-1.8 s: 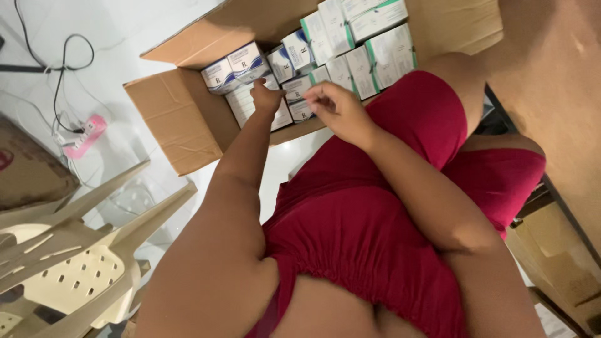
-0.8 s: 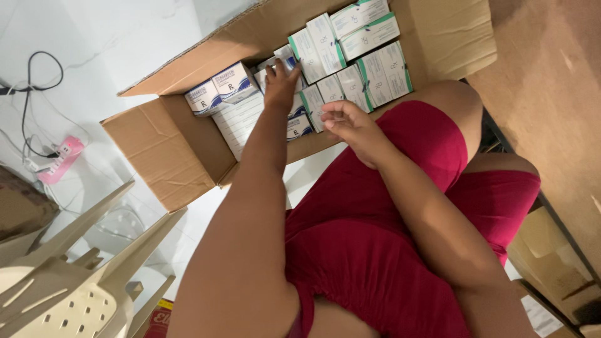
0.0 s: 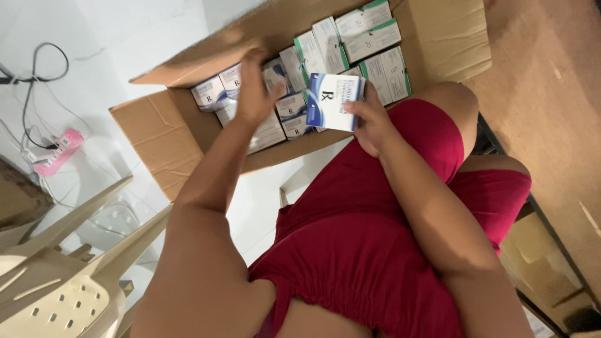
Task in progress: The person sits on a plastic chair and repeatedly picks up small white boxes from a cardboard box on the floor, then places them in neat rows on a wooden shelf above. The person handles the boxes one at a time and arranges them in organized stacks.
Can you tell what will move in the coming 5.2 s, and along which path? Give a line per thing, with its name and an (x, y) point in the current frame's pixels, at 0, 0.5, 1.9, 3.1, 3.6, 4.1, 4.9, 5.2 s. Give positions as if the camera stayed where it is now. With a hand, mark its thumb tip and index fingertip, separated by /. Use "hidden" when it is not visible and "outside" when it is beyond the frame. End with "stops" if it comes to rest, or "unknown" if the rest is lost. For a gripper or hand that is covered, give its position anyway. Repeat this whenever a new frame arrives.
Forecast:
blue and white Rx box: (335, 101) (338, 98) hidden outside stops
blue and white Rx box: (232, 81) (243, 81) (517, 121) hidden hidden hidden hidden hidden
left hand: (283, 82)/(263, 52) (257, 96)/(249, 65) (461, 135)/(485, 61) (472, 108)/(491, 72) (370, 106)/(371, 88) (295, 83)/(291, 79) (292, 96)/(275, 61) (296, 90)/(285, 63)
right hand: (346, 107)/(353, 77) (347, 107)/(362, 80) outside unknown

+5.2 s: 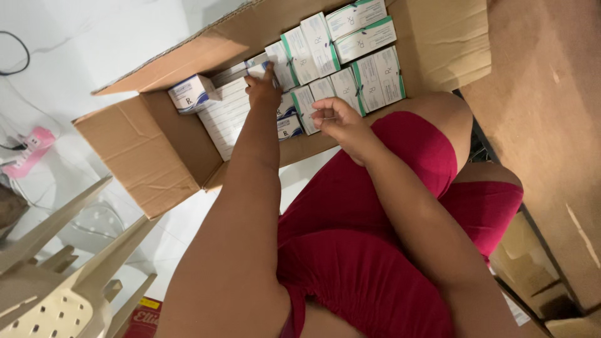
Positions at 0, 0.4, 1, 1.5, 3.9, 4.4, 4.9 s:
blue and white Rx box: (261, 70) (261, 70) (294, 136) (305, 130) hidden hidden hidden
blue and white Rx box: (193, 95) (193, 95) (193, 95) (206, 95) outside hidden hidden
left hand: (281, 92)/(271, 65) (278, 88)/(242, 60) (293, 156)/(289, 119) (217, 117)/(194, 84) (558, 220)/outside (391, 147)/(400, 135) (283, 110)/(271, 92)
right hand: (319, 123)/(314, 109) (321, 120)/(316, 108) (314, 154)/(298, 114) (317, 144)/(317, 110) outside unknown

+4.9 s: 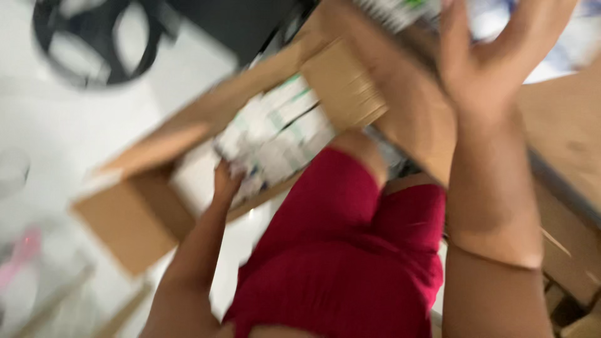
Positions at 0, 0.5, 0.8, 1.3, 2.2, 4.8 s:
blue and white Rx box: (221, 169) (221, 169) (229, 165) (219, 160) (206, 134) hidden
blue and white Rx box: (240, 183) (240, 183) (240, 183) (240, 183) (266, 181) (397, 130)
left hand: (246, 170)/(235, 158) (252, 186)/(237, 169) (263, 181)/(252, 155) (260, 180)/(248, 161) (273, 188)/(259, 166) (363, 171)/(336, 99)
right hand: (462, 15)/outside (278, 158)/(270, 153) (282, 156)/(274, 150) (284, 155)/(276, 148) (278, 163)/(282, 123) (400, 150)/(401, 115)

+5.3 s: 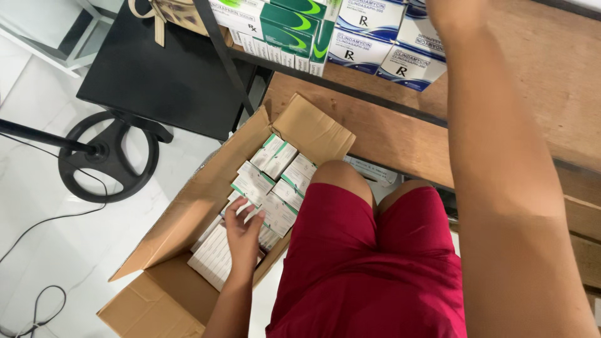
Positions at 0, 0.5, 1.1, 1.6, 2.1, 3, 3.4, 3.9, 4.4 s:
white box with green stripe: (240, 223) (240, 223) (240, 223) (240, 223) (253, 216) (250, 210) (407, 276) (486, 322) (534, 129)
left hand: (263, 214)/(245, 200) (239, 242)/(221, 236) (245, 242)/(235, 234) (252, 209)/(247, 212) (277, 213)/(268, 216) (245, 206)/(211, 193) (362, 219)/(342, 163) (389, 218)/(385, 185) (347, 220)/(346, 201)

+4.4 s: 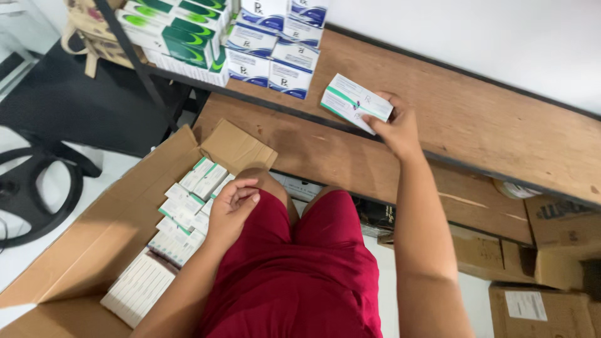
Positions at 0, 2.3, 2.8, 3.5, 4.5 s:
white box with green stripe: (356, 103) hidden (331, 107) stops
white box with green stripe: hidden (185, 211) (240, 196) (364, 89) (342, 87)
left hand: (257, 198)/(256, 182) (197, 219)/(186, 216) (220, 191)/(243, 189) (221, 189)/(243, 190) (215, 200)/(222, 199)

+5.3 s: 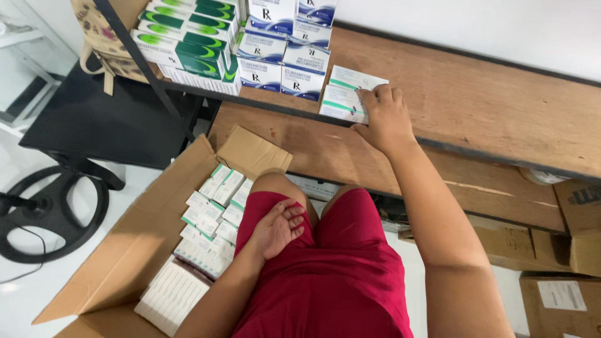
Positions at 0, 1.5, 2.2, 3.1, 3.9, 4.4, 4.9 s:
white box with green stripe: (344, 107) (376, 64) (361, 33) (360, 32) (358, 30) (359, 31) (348, 28)
white box with green stripe: (353, 86) (383, 47) (365, 16) (366, 14) (363, 10) (365, 13) hidden
left hand: (280, 207)/(293, 204) (302, 192)/(314, 191) (308, 189)/(319, 192) (305, 187)/(319, 190) (306, 185)/(318, 188) (304, 186)/(317, 188) (288, 179)/(303, 177)
right hand: (355, 130)/(361, 92) (382, 78)/(401, 41) (369, 44)/(384, 8) (369, 44)/(387, 7) (375, 27)/(383, 4) (374, 33)/(390, 0) (299, 131)/(298, 129)

